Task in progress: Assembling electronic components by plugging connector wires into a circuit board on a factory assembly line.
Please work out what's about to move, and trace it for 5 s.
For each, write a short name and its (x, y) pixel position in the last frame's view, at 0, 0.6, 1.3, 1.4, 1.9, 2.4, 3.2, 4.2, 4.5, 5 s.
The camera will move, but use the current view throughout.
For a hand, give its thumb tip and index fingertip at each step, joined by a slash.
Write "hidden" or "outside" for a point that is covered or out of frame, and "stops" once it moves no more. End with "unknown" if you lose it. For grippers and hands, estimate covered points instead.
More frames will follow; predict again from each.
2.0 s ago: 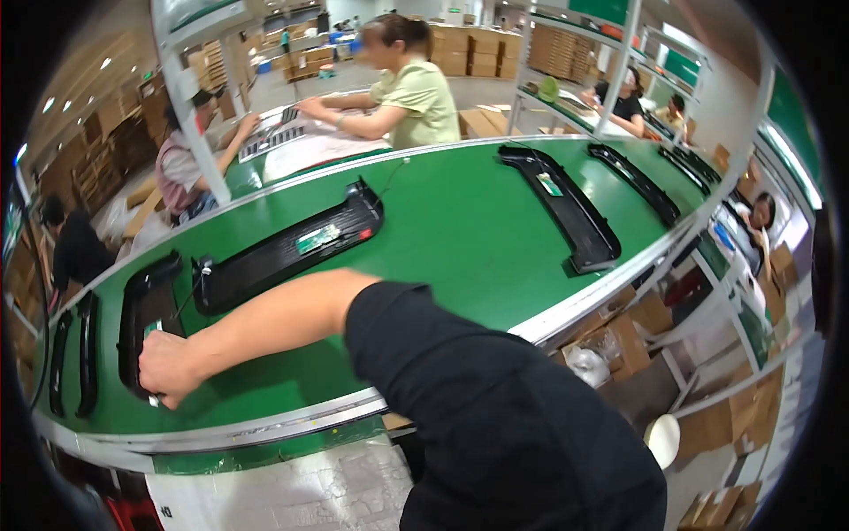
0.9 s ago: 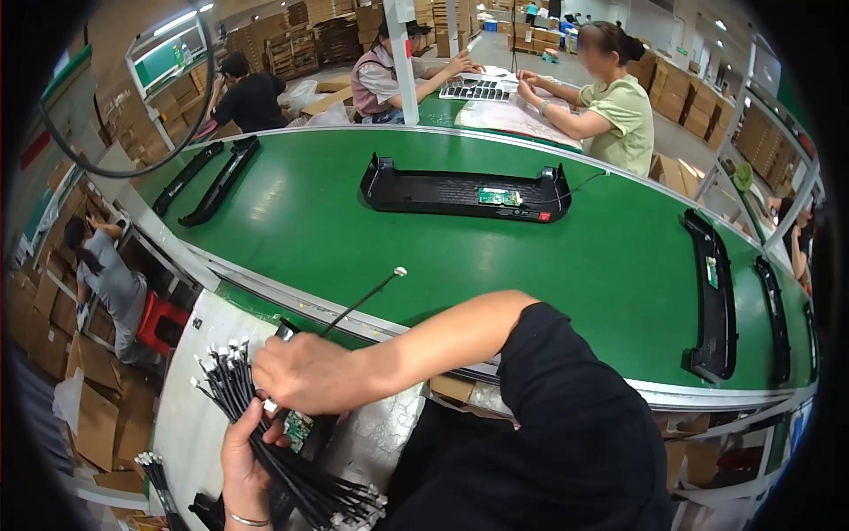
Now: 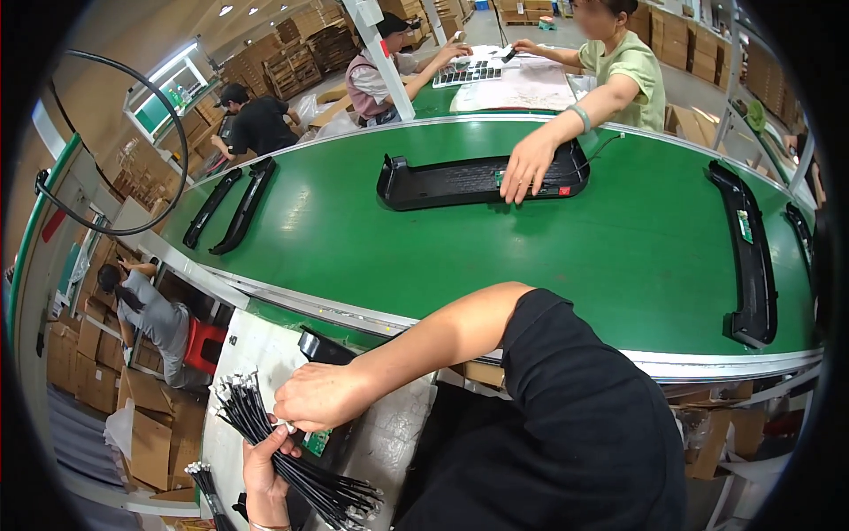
bundle of black connector wires: (289, 462) (239, 431) (291, 434) (295, 434) (299, 438) (184, 490) (289, 428) (301, 441) (304, 442) (291, 441)
black plastic housing with circuit board: (302, 445) (302, 445) (321, 461) (321, 461) (309, 471) (288, 424) (413, 192) stops
black wire with white connectors: (338, 376) (333, 406) (333, 393) (335, 391) (337, 367) (341, 335) (502, 192) stops
left hand: (283, 429)/(275, 420) (259, 445)/(239, 426) (309, 437)/(295, 424) (310, 437)/(296, 424) (311, 442)/(302, 432) (149, 462)/(147, 451) (260, 407)/(264, 404) (276, 429)/(277, 418) (274, 427)/(277, 419) (264, 451)/(264, 434)
right hand: (307, 423)/(304, 416) (343, 380)/(338, 376) (344, 398)/(343, 393) (344, 395)/(344, 391) (350, 404)/(346, 402) (367, 416)/(358, 404) (258, 361)/(270, 361) (263, 415)/(266, 413) (265, 419)/(268, 417) (256, 392)/(254, 391)

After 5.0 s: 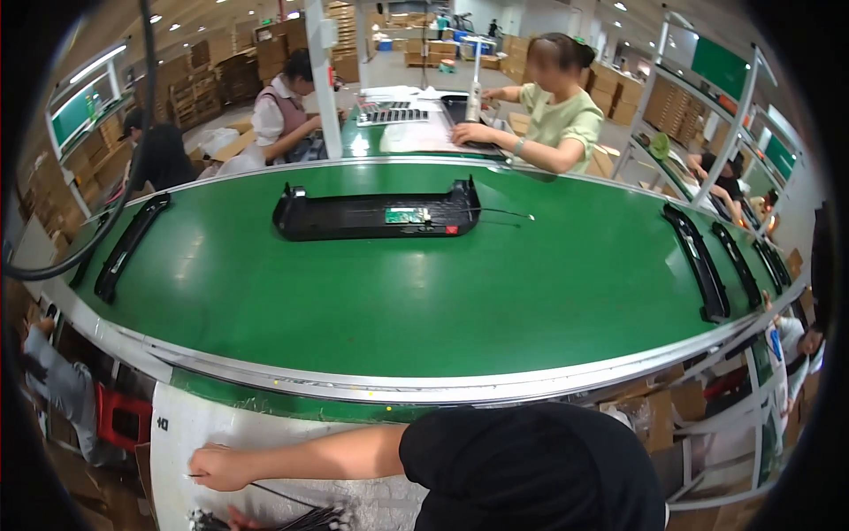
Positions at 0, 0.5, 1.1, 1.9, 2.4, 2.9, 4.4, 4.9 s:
bundle of black connector wires: (265, 523) (223, 530) outside outside outside outside outside outside
black plastic housing with circuit board: (269, 133) (269, 133) (269, 133) (269, 133) (269, 133) (269, 133) (238, 341) outside
black wire with white connectors: (265, 489) (194, 402) (182, 489) hidden hidden (142, 497) hidden outside
left hand: outside/(231, 521) (223, 529)/(227, 525) outside/(283, 519) outside/(293, 520) outside/(308, 530) outside/(221, 521) outside outside
right hand: (212, 476)/(209, 475) (182, 354)/(165, 337) (175, 487)/(181, 489) (208, 495)/(214, 502) (189, 488)/(200, 497) (163, 469)/(168, 462) (328, 352)/(331, 338) (261, 519)/(248, 515)

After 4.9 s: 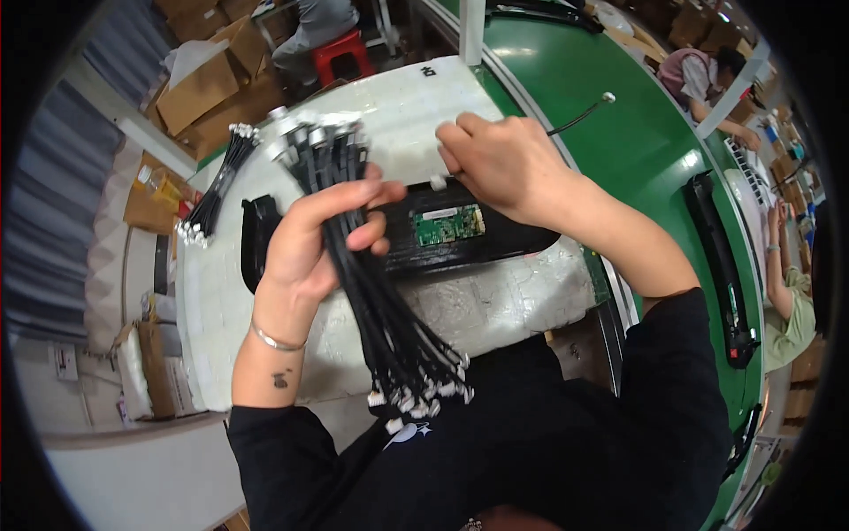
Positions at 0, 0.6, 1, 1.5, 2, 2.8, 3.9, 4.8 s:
bundle of black connector wires: (361, 272) (441, 254) (369, 211) (383, 214) (387, 214) hidden (381, 206) (368, 213)
black plastic housing with circuit board: (398, 232) (398, 232) (398, 232) (412, 239) (413, 240) (511, 149) (692, 175) (692, 175)
black wire with white connectors: (547, 133) (602, 195) (570, 206) (559, 201) (546, 194) (657, 187) (739, 260) (739, 260)
black wire with white connectors: hidden hidden hidden hidden hidden hidden (499, 125) (476, 174)
left hand: (360, 183)/(375, 180) (479, 188)/(480, 191) (434, 185)/(429, 178) (421, 224)/(410, 209) (425, 227)/(414, 219) unknown
right hand: (465, 172)/(465, 158) (497, 203)/(494, 189) (502, 213)/(503, 209) (498, 228)/(499, 225) (493, 231)/(496, 223) (589, 228)/(609, 225) (476, 70)/(468, 73) (423, 162)/(418, 151)

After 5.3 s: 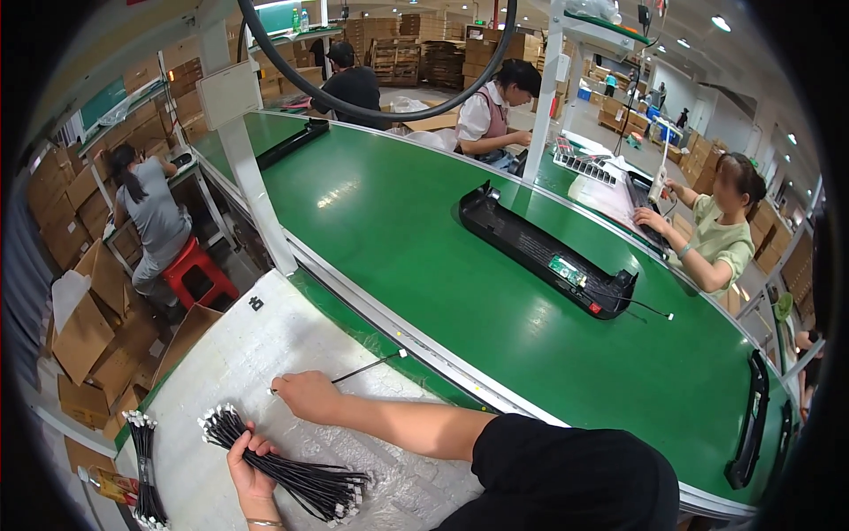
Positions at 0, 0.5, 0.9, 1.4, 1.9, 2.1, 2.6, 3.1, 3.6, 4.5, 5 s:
black plastic housing with circuit board: hidden hidden hidden hidden hidden hidden hidden hidden (500, 141) (500, 141) (390, 200)
black wire with white connectors: (342, 377) (323, 395) (317, 394) (320, 397) (321, 397) (321, 396) (319, 398) (324, 397) (325, 396) (366, 327) (388, 239)
left hand: (240, 434)/(245, 420) (247, 429)/(251, 427) (247, 425)/(254, 429) (249, 425)/(256, 428) (250, 425)/(258, 431) (250, 425)/(256, 429) (251, 425)/(257, 430) (251, 425)/(257, 431) (253, 424)/(258, 425) (255, 419)/(260, 416) (261, 425)/(266, 418)
right hand: (291, 394)/(284, 388) (269, 430)/(267, 424) (267, 431)/(266, 425) (273, 435)/(261, 421) (280, 438)/(268, 426) (279, 436)/(270, 423) (277, 433)/(272, 423) (281, 433)/(275, 422) (281, 430)/(276, 421) (303, 359)/(302, 353) (335, 238)/(343, 234)

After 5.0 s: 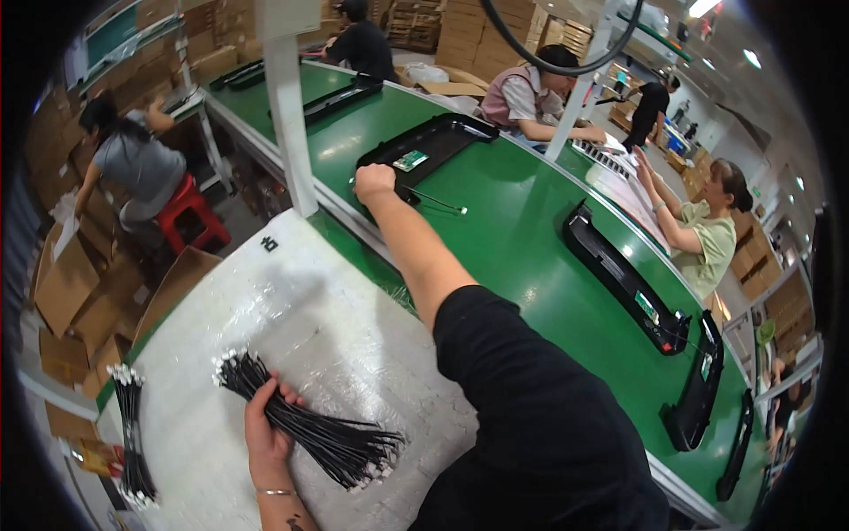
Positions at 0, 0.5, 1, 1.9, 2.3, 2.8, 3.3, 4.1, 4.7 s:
bundle of black connector wires: (299, 422) (283, 424) outside (349, 467) (234, 404) (299, 432) (297, 444) (165, 493) (321, 404)
black plastic housing with circuit board: (424, 153) (478, 212) (402, 478) (357, 471) (357, 471) (343, 469) (330, 470) (365, 433) (549, 230)
black wire with white connectors: (414, 192) (552, 275) (543, 330) (514, 433) (481, 402) (463, 422) (446, 424) (532, 382) (630, 284)
left hand: (271, 380)/(276, 372) (230, 370)/(233, 380) (281, 480)/(295, 476) (386, 439)/(371, 426) (272, 396)/(272, 369) (340, 435)/(322, 408) (336, 436)/(320, 411) (144, 456)/(122, 416) (288, 355)/(289, 356)
right hand: (358, 185)/(367, 181) (462, 310)/(480, 297) (454, 367)/(438, 360) (395, 436)/(391, 429) (409, 410)/(410, 406) (411, 426)/(413, 421) (409, 427)/(408, 426) (427, 454)/(427, 446) (509, 259)/(511, 239)

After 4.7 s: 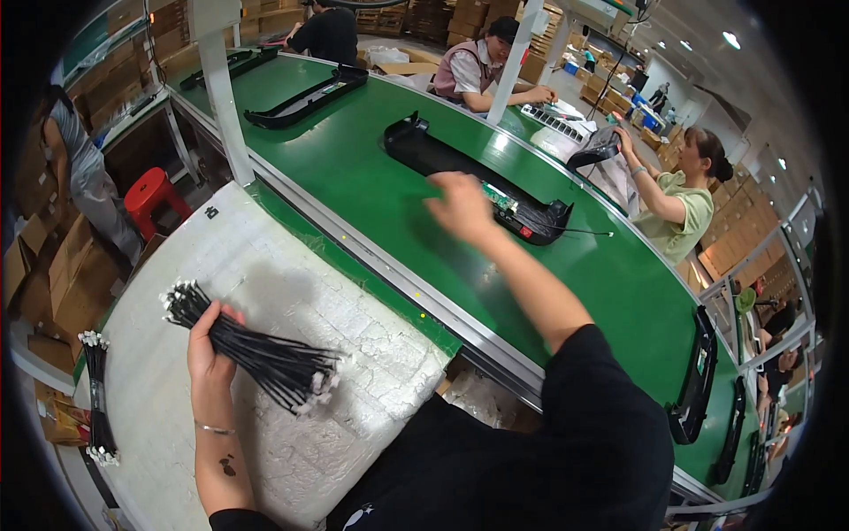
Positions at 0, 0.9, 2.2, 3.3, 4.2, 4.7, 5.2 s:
bundle of black connector wires: (245, 348) (176, 367) (220, 333) (102, 500) (197, 384) (171, 348) (191, 314)
black plastic housing with circuit board: (305, 97) (305, 97) (305, 97) (221, 276) (213, 344) (213, 344) (224, 335)
black wire with white connectors: hidden (264, 268) (326, 150) (219, 337) (253, 247) (289, 217) (293, 212)
left hand: (216, 299)/(218, 302) (146, 313)/(155, 306) (210, 286)/(213, 286) unknown
right hand: (431, 207)/(432, 188) (239, 194)/(240, 201) (291, 143)/(294, 143) (197, 430)/(193, 423) (203, 295)/(207, 284) (261, 255)/(261, 257) (271, 263)/(268, 264)

